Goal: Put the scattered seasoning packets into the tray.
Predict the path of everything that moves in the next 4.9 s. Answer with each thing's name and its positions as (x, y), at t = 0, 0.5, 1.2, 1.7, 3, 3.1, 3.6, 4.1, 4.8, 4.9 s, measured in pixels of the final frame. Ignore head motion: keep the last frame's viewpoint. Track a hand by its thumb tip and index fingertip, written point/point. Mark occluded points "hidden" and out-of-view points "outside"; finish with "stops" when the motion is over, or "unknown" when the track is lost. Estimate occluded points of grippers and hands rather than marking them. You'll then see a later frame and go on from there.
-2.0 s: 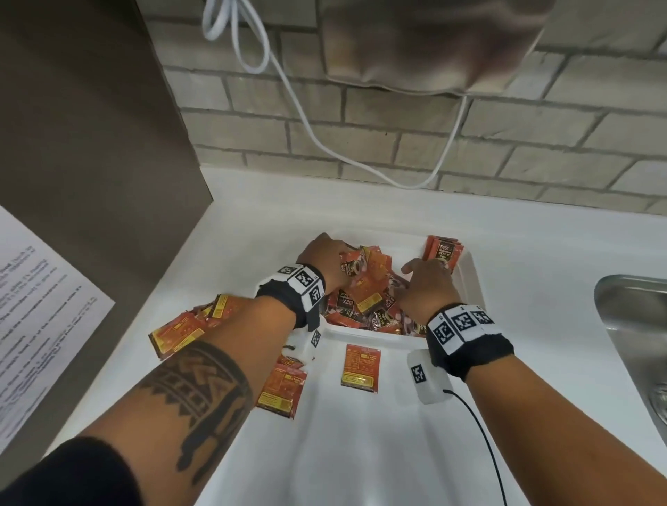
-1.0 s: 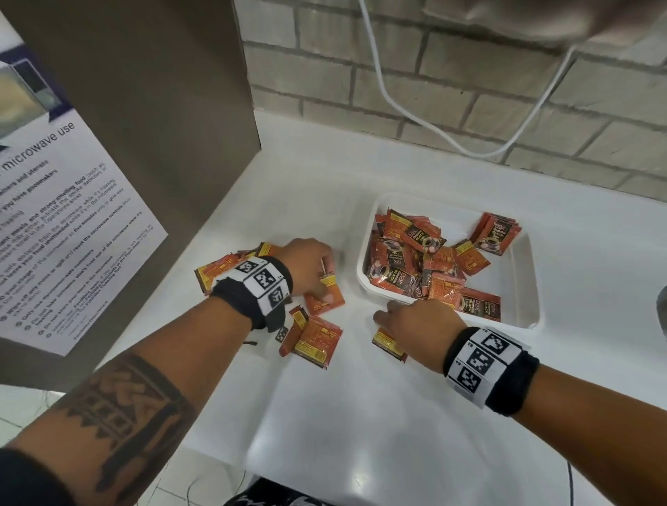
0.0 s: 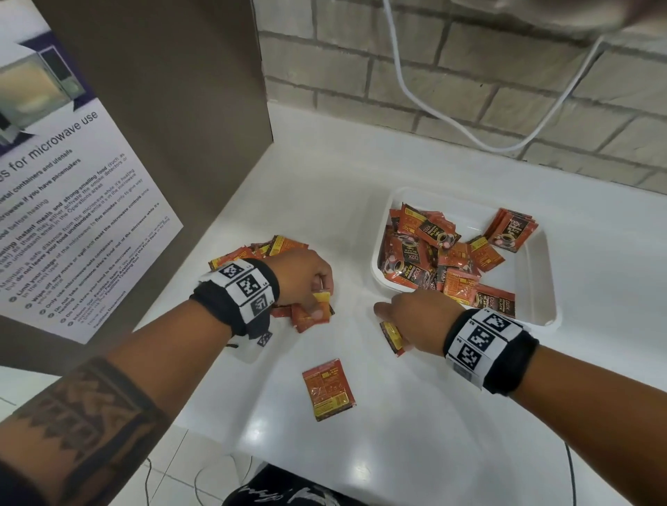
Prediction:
orange seasoning packet: (395, 335) (349, 379) (324, 390) (339, 371) (307, 270) (339, 253) (425, 241) hidden hidden hidden
orange seasoning packet: (328, 389) (328, 389) (332, 406) (333, 389) (292, 286) (317, 267) hidden hidden hidden hidden
bunch of orange seasoning packets: (312, 312) (304, 318) (318, 270) (294, 255) (286, 242) (285, 239) (378, 213) (412, 227) hidden hidden
left hand: (322, 315)/(329, 293) (303, 326)/(329, 282) (321, 275)/(315, 249) (298, 256)/(292, 227) (290, 241)/(283, 223) (288, 238)/(283, 221) (382, 210)/(372, 194) (414, 236)/(405, 205) (269, 217)/(258, 205) (234, 233)/(224, 213)
right hand: (404, 333)/(385, 312) (350, 378)/(339, 359) (339, 380)/(300, 357) (340, 372)/(331, 359) (299, 288)/(304, 277) (327, 270)/(332, 260) (434, 249)/(443, 223) (443, 252)/(454, 221) (331, 237)/(322, 235) (300, 247)/(296, 242)

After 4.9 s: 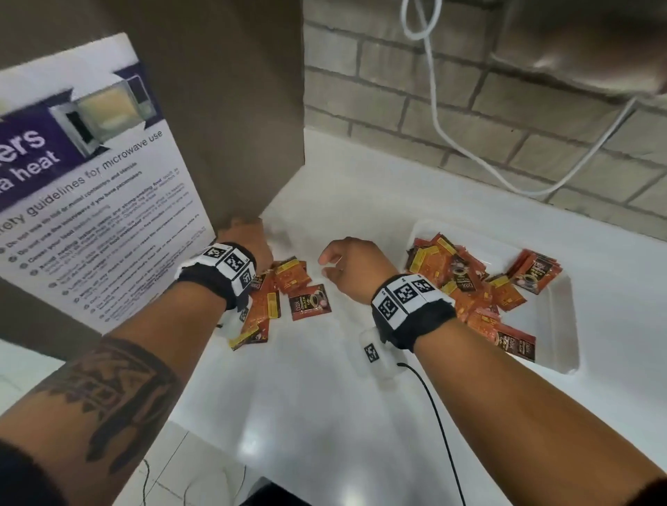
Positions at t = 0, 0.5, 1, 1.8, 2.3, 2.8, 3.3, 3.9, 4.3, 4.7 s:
bunch of orange seasoning packets: hidden (288, 269) (312, 248) (310, 307) (332, 282) (288, 328) (300, 303) (379, 260) (477, 269) hidden
bunch of orange seasoning packets: (255, 250) (256, 250) (265, 241) (274, 234) (294, 275) (270, 255) (262, 280) (311, 219) (441, 244) (451, 256)
small bunch of orange seasoning packets: hidden hidden hidden hidden hidden hidden hidden (242, 327) (242, 327) (251, 304)
left hand: (262, 248)/(254, 228) (261, 259)/(247, 261) (257, 250)/(248, 243) (266, 236)/(260, 231) (292, 288)/(293, 255) (271, 260)/(264, 234) (264, 281)/(241, 266) (311, 224)/(300, 202) (440, 251)/(428, 229) (402, 242)/(393, 227)
right hand: (326, 269)/(322, 263) (288, 285)/(301, 257) (310, 252)/(322, 241) (313, 320)/(319, 304) (332, 294)/(337, 277) (301, 336)/(292, 321) (304, 315)/(305, 296) (376, 272)/(386, 251) (482, 289)/(484, 274) (481, 273)/(489, 257)

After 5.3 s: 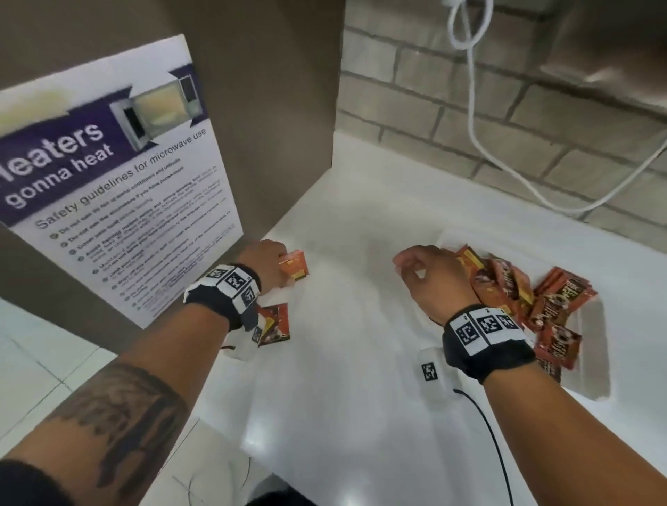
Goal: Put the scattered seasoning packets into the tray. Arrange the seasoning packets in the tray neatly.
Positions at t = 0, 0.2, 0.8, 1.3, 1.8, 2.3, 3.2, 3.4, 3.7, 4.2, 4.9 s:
white plastic tray: (516, 313) (516, 313) (516, 313) (516, 313) (507, 310) (478, 313) (474, 312) (474, 312) (474, 312) (474, 312) (478, 308)
small bunch of orange seasoning packets: (293, 266) (271, 305) (316, 304) (527, 266) (569, 310) (569, 310) hidden hidden hidden hidden hidden
left hand: (293, 284)/(281, 265) (266, 324)/(267, 286) (301, 324)/(300, 296) (479, 283)/(458, 258) (476, 279)/(452, 256) (422, 270)/(421, 257) (448, 293)/(440, 264) (449, 296)/(442, 264) (445, 297)/(438, 262) (441, 293)/(438, 265) (446, 288)/(448, 254)
right hand: (403, 266)/(394, 263) (409, 272)/(400, 270) (431, 269)/(420, 267) (576, 323)/(561, 317) (598, 374)/(612, 348) (554, 383)/(574, 353) (479, 303)/(497, 300) (488, 293)/(525, 299) (453, 287)/(495, 277) (441, 287)/(456, 272) (496, 286)/(506, 281)

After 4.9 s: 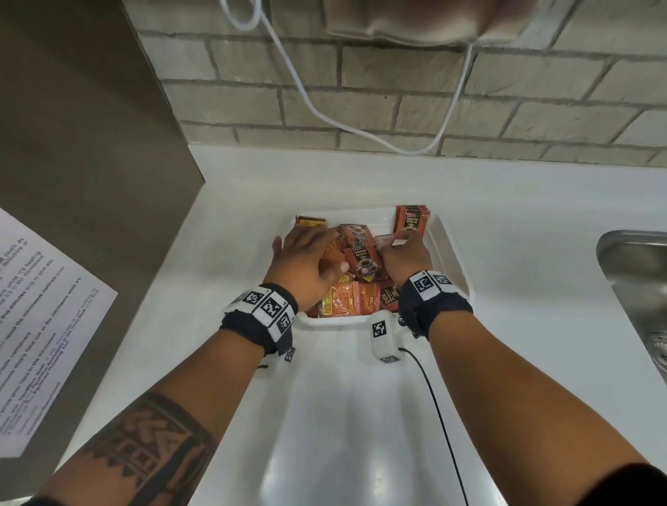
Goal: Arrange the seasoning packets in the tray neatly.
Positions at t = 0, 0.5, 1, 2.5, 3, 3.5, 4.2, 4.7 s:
white plastic tray: (380, 267) (378, 265) (363, 282) (359, 289) (350, 289) stops
stack of orange and black seasoning packets: hidden hidden hidden hidden hidden (347, 243) (361, 236) (372, 228)
left hand: (343, 262)/(335, 230) (338, 280)/(337, 246) (319, 290)/(328, 257) (337, 303)/(338, 271) (317, 307)/(315, 269) (324, 252)/(313, 239) (338, 214)/(345, 209) (381, 220)/(391, 218)
right hand: (388, 241)/(396, 233) (370, 258)/(382, 246) (369, 272)/(384, 257) unknown

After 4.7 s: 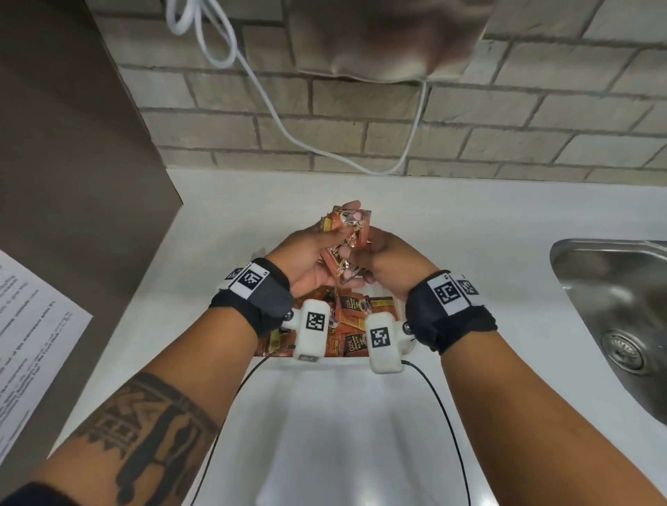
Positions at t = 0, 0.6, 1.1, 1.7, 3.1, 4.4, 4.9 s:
stack of orange and black seasoning packets: (345, 242) (333, 253) (314, 253) (319, 248) (322, 235) (353, 240) (348, 246)
left hand: (352, 235)/(362, 233) (337, 234)/(340, 232) (329, 249)/(324, 235) (328, 250)/(325, 223) (322, 228)/(324, 226) (356, 201)/(378, 217) (357, 231)/(366, 246)
right hand: (343, 251)/(337, 246) (328, 263)/(347, 249) (332, 228)/(341, 216) (332, 267)/(331, 244) (332, 242)/(344, 224) (345, 235)/(326, 210) (337, 287)/(334, 195)

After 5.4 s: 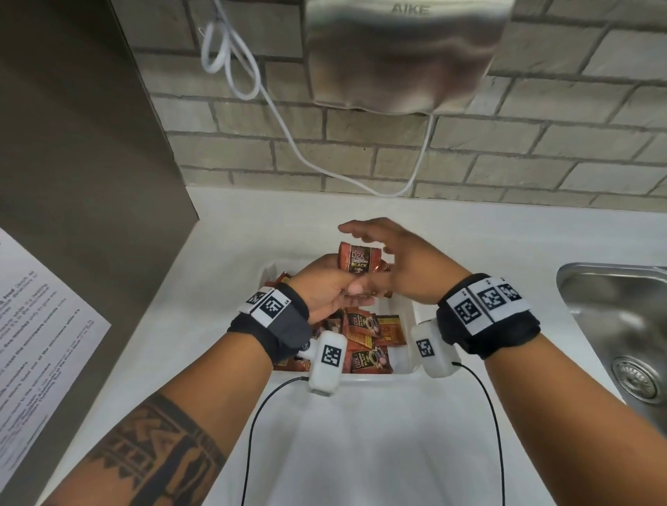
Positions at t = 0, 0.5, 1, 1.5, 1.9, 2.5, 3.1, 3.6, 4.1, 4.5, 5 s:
stack of orange and black seasoning packets: (361, 261) (366, 260) (379, 283) (382, 283) (382, 282) (376, 277) (386, 273) (382, 276) (382, 274) (384, 277) (383, 269)
left hand: (374, 283)/(382, 271) (386, 276)/(380, 266) (383, 321)/(370, 323) (402, 318)/(383, 320) (393, 317)/(384, 320) (386, 295)/(389, 288) (373, 297)/(351, 303) (376, 303)/(369, 306) (378, 302)/(372, 306) (382, 297)/(367, 298) (396, 292)/(394, 284)
right hand: (352, 287)/(340, 229) (380, 252)/(379, 248) (394, 272)/(392, 272) (394, 273)/(389, 275) (393, 277)/(391, 271) (385, 265)/(389, 267) (402, 256)/(401, 257) (390, 272)/(394, 271) (387, 276)/(388, 270) (398, 259)/(395, 260) (394, 261)/(394, 260)

